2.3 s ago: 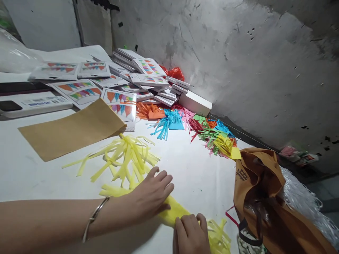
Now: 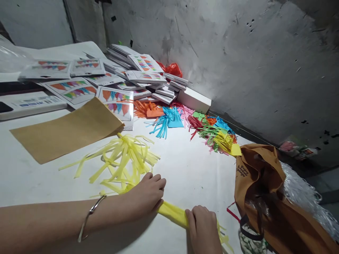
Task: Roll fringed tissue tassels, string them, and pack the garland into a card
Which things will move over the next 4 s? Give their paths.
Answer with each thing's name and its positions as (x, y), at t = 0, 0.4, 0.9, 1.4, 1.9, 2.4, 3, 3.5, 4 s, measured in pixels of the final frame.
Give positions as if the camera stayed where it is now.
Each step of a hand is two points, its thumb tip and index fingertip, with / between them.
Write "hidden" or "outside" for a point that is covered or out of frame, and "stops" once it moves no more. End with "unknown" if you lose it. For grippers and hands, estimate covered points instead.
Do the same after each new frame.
yellow tissue tassel: (171, 212) (168, 210) (168, 213) (171, 213) (168, 209) (173, 213) (179, 214) outside outside
left hand: (160, 199)/(158, 201) (161, 200)/(157, 201) (162, 207)/(156, 211) (163, 201)/(161, 206) (166, 205)/(161, 210) (164, 207)/(162, 208) (172, 209)/(166, 214) outside/(178, 253) outside
right hand: (190, 208)/(190, 224) (185, 214)/(179, 215) (182, 218)/(175, 226) (186, 215)/(179, 210) (179, 215)/(168, 220) (186, 216)/(179, 220) (186, 214)/(180, 218) (193, 240)/(186, 234) outside/(208, 242)

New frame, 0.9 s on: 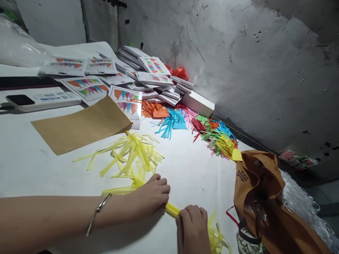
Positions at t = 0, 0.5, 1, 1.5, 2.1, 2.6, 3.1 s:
yellow tissue tassel: (172, 210) (174, 211) (172, 207) (175, 210) (181, 212) (166, 245) outside
left hand: (166, 204)/(160, 208) (167, 199)/(165, 203) (170, 203)/(164, 207) (167, 205)/(166, 205) (175, 207)/(170, 211) (189, 250)/(183, 246) outside
right hand: (184, 216)/(178, 223) (188, 213)/(182, 208) (182, 213)/(172, 216) (188, 215)/(181, 218) (188, 213)/(183, 216) (198, 234)/(191, 228) outside/(211, 237)

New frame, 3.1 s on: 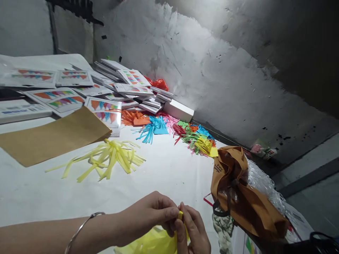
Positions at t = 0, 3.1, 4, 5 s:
yellow tissue tassel: (159, 240) (165, 205) stops
left hand: (185, 216)/(178, 230) (171, 184)/(165, 192) (168, 191)/(162, 198) (167, 191)/(164, 197)
right hand: (180, 222)/(180, 207) (169, 198)/(166, 207) (166, 198)/(163, 206) (167, 197)/(164, 210)

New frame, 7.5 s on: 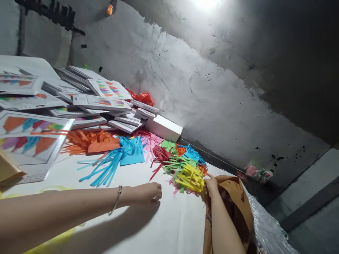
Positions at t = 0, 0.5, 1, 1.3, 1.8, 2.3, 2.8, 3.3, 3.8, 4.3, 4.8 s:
stack of green fringed tissue: (181, 164) (181, 164) (184, 166) (184, 167) (161, 212) outside outside outside outside outside outside
left hand: (152, 203)/(156, 204) (150, 197)/(150, 200) (175, 191)/(178, 191) (178, 183)/(181, 182) (166, 200)/(167, 195) outside outside outside outside outside outside

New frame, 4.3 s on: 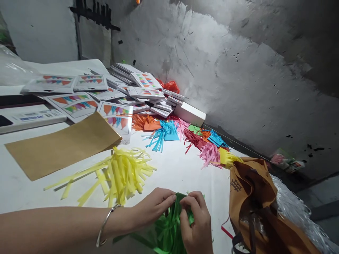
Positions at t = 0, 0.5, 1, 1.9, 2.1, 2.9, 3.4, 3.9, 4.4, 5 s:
stack of green fringed tissue: (172, 222) (170, 221) (169, 225) (170, 227) (169, 229) (187, 163) (223, 134) (226, 154) stops
green fringed tissue sheet: hidden hidden hidden hidden hidden (215, 218) (214, 218) (211, 219) (219, 241) outside
left hand: (178, 197)/(168, 209) (178, 198)/(168, 209) (178, 198)/(169, 212) (176, 203)/(172, 213) (174, 201)/(183, 200) (186, 140)/(183, 143) (241, 127)/(238, 123) (226, 215)/(233, 210) outside/(232, 210) outside
right hand: (185, 208)/(180, 208) (186, 209)/(178, 209) (180, 207)/(175, 215) (187, 207)/(184, 197) (187, 203)/(180, 205) (233, 211)/(227, 213) unknown

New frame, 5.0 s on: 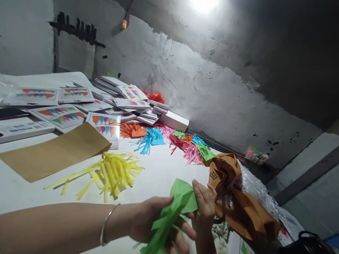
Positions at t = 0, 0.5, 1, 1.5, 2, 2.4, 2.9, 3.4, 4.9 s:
green fringed tissue sheet: (179, 201) (192, 194) (159, 215) (160, 216) (159, 218) (160, 220) (159, 216) (159, 219) (155, 222)
left hand: (175, 201)/(193, 223) (156, 190)/(152, 192) (142, 242)/(153, 228) (146, 237)/(148, 237) (147, 228)/(145, 237) (149, 203)/(150, 208) (148, 202)/(149, 207) (154, 209)/(152, 211) (152, 203)/(150, 206)
right hand: (197, 197)/(192, 182) (209, 208)/(199, 194) (158, 235)/(156, 219) (168, 237)/(160, 234) (169, 229)/(162, 230) (170, 209)/(169, 215) (172, 199)/(170, 196) (166, 211)/(163, 214) (191, 192)/(191, 191)

